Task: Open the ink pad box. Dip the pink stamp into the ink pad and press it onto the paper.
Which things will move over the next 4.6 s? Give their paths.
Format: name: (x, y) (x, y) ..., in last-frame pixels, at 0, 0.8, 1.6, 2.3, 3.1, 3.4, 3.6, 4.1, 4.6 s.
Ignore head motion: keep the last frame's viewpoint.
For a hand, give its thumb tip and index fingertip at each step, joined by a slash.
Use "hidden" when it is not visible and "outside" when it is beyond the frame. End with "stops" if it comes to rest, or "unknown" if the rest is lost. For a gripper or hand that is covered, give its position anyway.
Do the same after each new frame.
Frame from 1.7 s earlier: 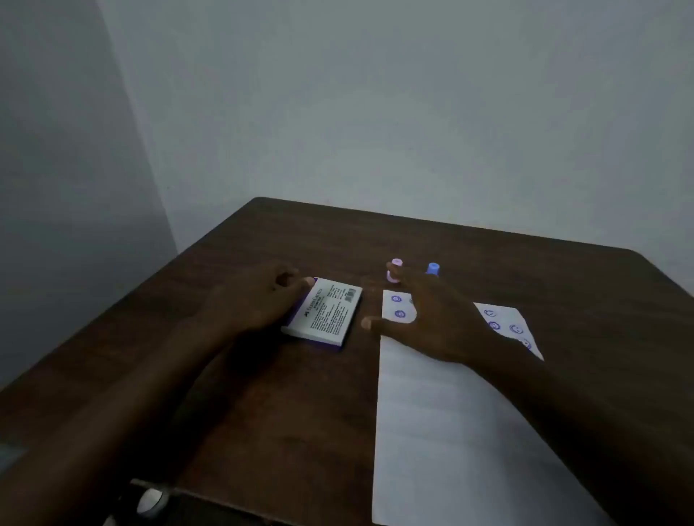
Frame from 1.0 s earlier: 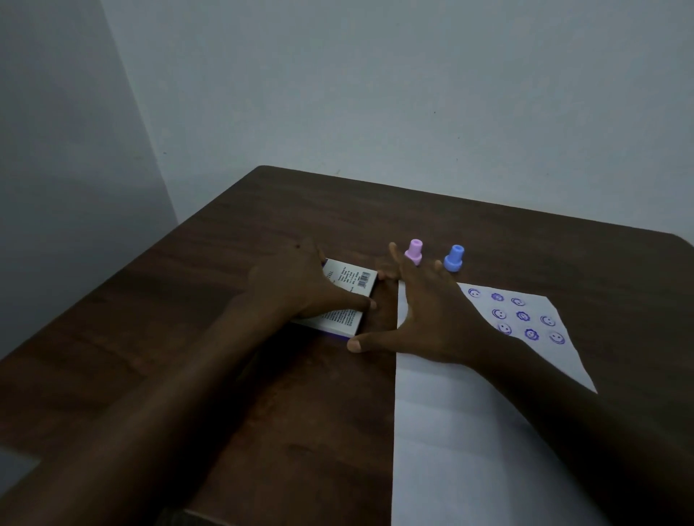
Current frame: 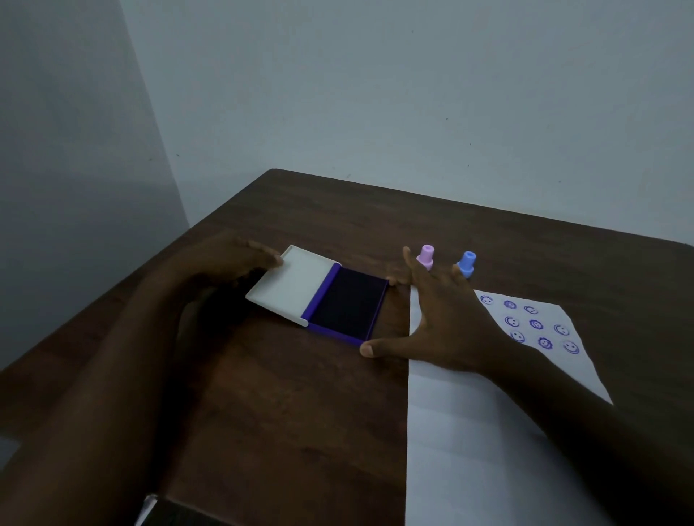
pink stamp: (426, 256) (426, 256) (336, 218) (358, 226) (349, 299) (349, 298) (350, 298) (354, 282) (435, 307)
pink stamp cap: (425, 265) (425, 265) (325, 222) (307, 219) (302, 216) (302, 217) (301, 214) (301, 215) (311, 220)
left hand: (280, 261)/(278, 261) (304, 248)/(301, 239) (320, 231)/(332, 217) (304, 223)/(313, 207) (300, 211)/(308, 204) (302, 212)/(309, 206) (301, 211)/(309, 204) (296, 210)/(309, 203) (304, 215)/(317, 207)
right hand: (369, 347)/(405, 248) (420, 255)/(436, 220) (337, 212)/(341, 207) (358, 220)/(358, 212) (343, 299)/(343, 293) (343, 298)/(341, 293) (343, 298)/(342, 289) (348, 284)/(347, 269) (432, 309)/(429, 293)

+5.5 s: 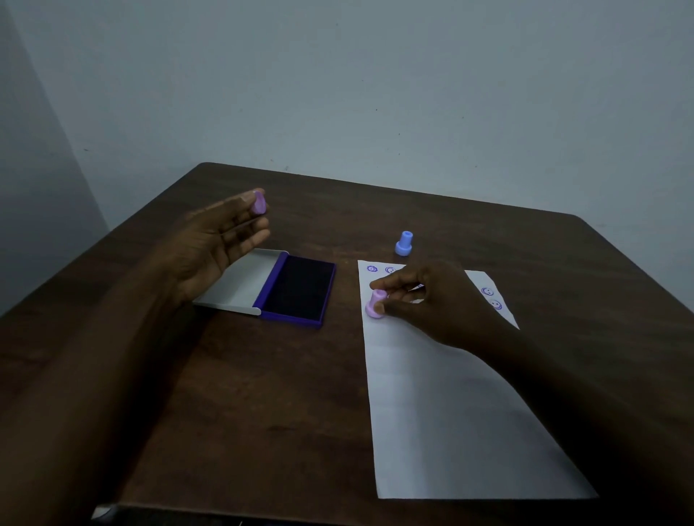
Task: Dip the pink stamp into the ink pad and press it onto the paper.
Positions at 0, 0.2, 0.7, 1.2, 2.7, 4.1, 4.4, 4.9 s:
pink stamp: (376, 304) (374, 306) (373, 307) (374, 307) (366, 230) (368, 188) (376, 212) (365, 238)
pink stamp cap: (259, 203) (259, 203) (262, 205) (262, 207) (301, 222) (358, 192) (370, 222) (363, 249)
left hand: (251, 197)/(263, 190) (251, 198)/(261, 191) (254, 200)/(264, 193) (254, 201)/(264, 195) (292, 229)/(303, 205) (307, 218)/(308, 198) (281, 212)/(285, 201) (278, 212)/(281, 201)
right hand: (373, 301)/(371, 284) (372, 304)/(370, 287) (368, 304)/(366, 294) (368, 305)/(365, 291) (376, 230)/(365, 226) (375, 191)/(376, 181) (375, 215)/(373, 201) (361, 242)/(362, 233)

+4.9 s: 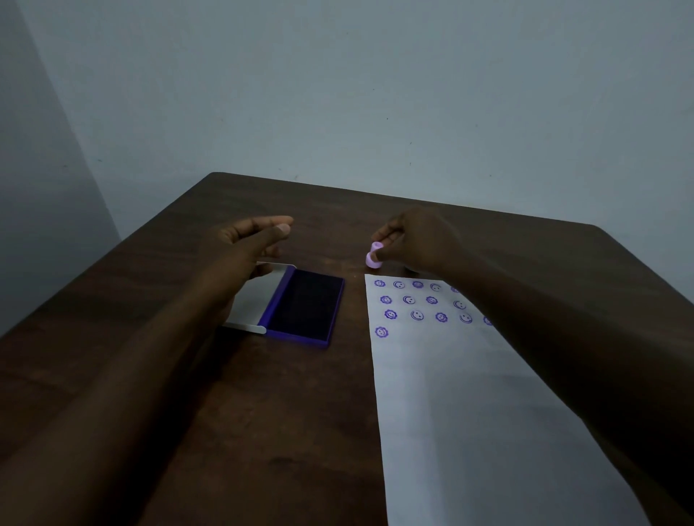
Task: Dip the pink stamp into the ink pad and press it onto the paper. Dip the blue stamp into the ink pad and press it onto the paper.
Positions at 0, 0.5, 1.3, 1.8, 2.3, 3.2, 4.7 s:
blue stamp: hidden hidden (417, 249) (343, 230) (340, 233) (312, 298) (419, 304)
blue stamp cap: hidden hidden (414, 258) (332, 231) (279, 209) (252, 205) (272, 210)
left hand: (285, 226)/(289, 215) (286, 226)/(289, 216) (288, 228)/(291, 216) (325, 254)/(326, 216) (284, 219)/(289, 201) (245, 188)/(273, 197) (262, 191)/(285, 196)
right hand: (371, 256)/(372, 246) (372, 255)/(377, 239) (413, 251)/(415, 248) (353, 230)/(344, 228) (349, 233)/(341, 221) (312, 301)/(306, 288) (416, 305)/(413, 283)

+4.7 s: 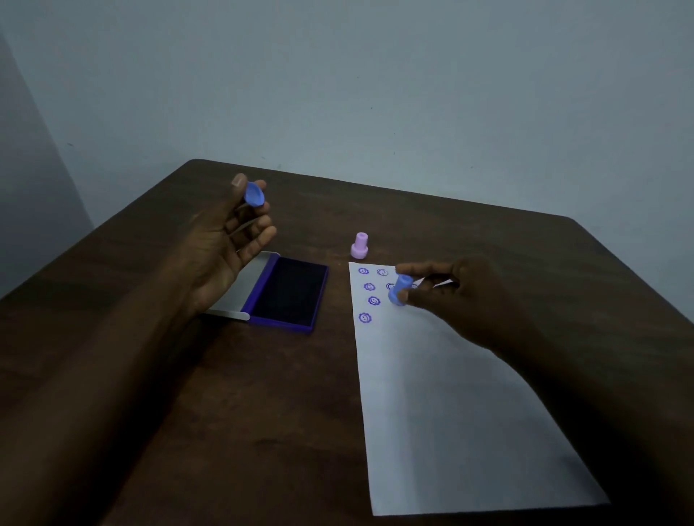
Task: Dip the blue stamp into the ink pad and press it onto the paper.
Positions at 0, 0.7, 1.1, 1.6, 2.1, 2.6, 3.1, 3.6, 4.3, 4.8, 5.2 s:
blue stamp: (400, 290) (391, 309) (392, 310) (392, 309) (392, 308) (400, 220) (333, 232) (333, 238) (364, 204) (393, 238) (393, 246)
blue stamp cap: (254, 195) (256, 196) (256, 198) (260, 198) (257, 197) (275, 205) (309, 228) (316, 240) (352, 206) (391, 247) (390, 256)
left hand: (243, 177)/(267, 182) (246, 180)/(268, 186) (247, 181)/(269, 187) (251, 181)/(272, 188) (247, 180)/(270, 186) (267, 199)/(277, 184) (304, 246)/(313, 214) (316, 259)/(323, 227) (305, 230)/(306, 200) (262, 210)/(264, 196) (266, 213)/(269, 201)
right hand: (398, 291)/(395, 270) (388, 313)/(388, 290) (385, 310)/(386, 298) (385, 312)/(381, 300) (384, 313)/(382, 297) (406, 228)/(400, 209) (340, 244)/(338, 221) (337, 250)/(337, 225) (374, 211)/(369, 197) (394, 244)/(394, 231) (394, 253)/(394, 239)

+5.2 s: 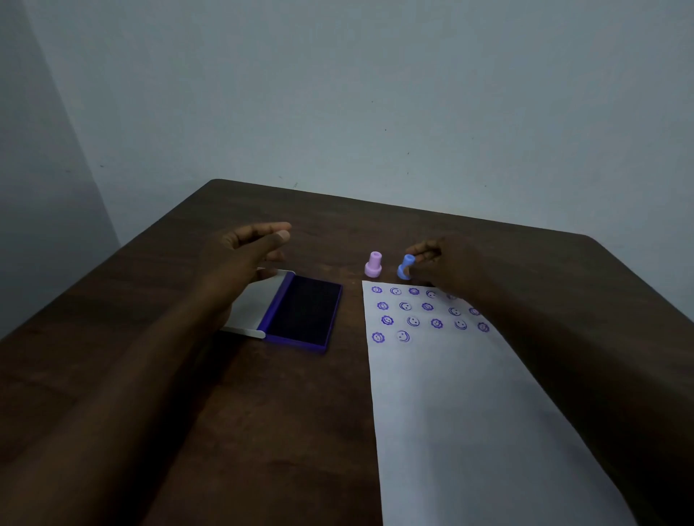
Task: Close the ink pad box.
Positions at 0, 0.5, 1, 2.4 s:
purple ink pad box with white lid: (275, 306) (275, 306) (270, 307) (321, 303)
left hand: (283, 234)/(286, 222) (276, 244)/(278, 236) (241, 281)/(218, 274) (346, 316)/(305, 234)
right hand: (407, 272)/(408, 259) (400, 248)/(405, 226) (307, 358)/(326, 262) (445, 326)/(494, 205)

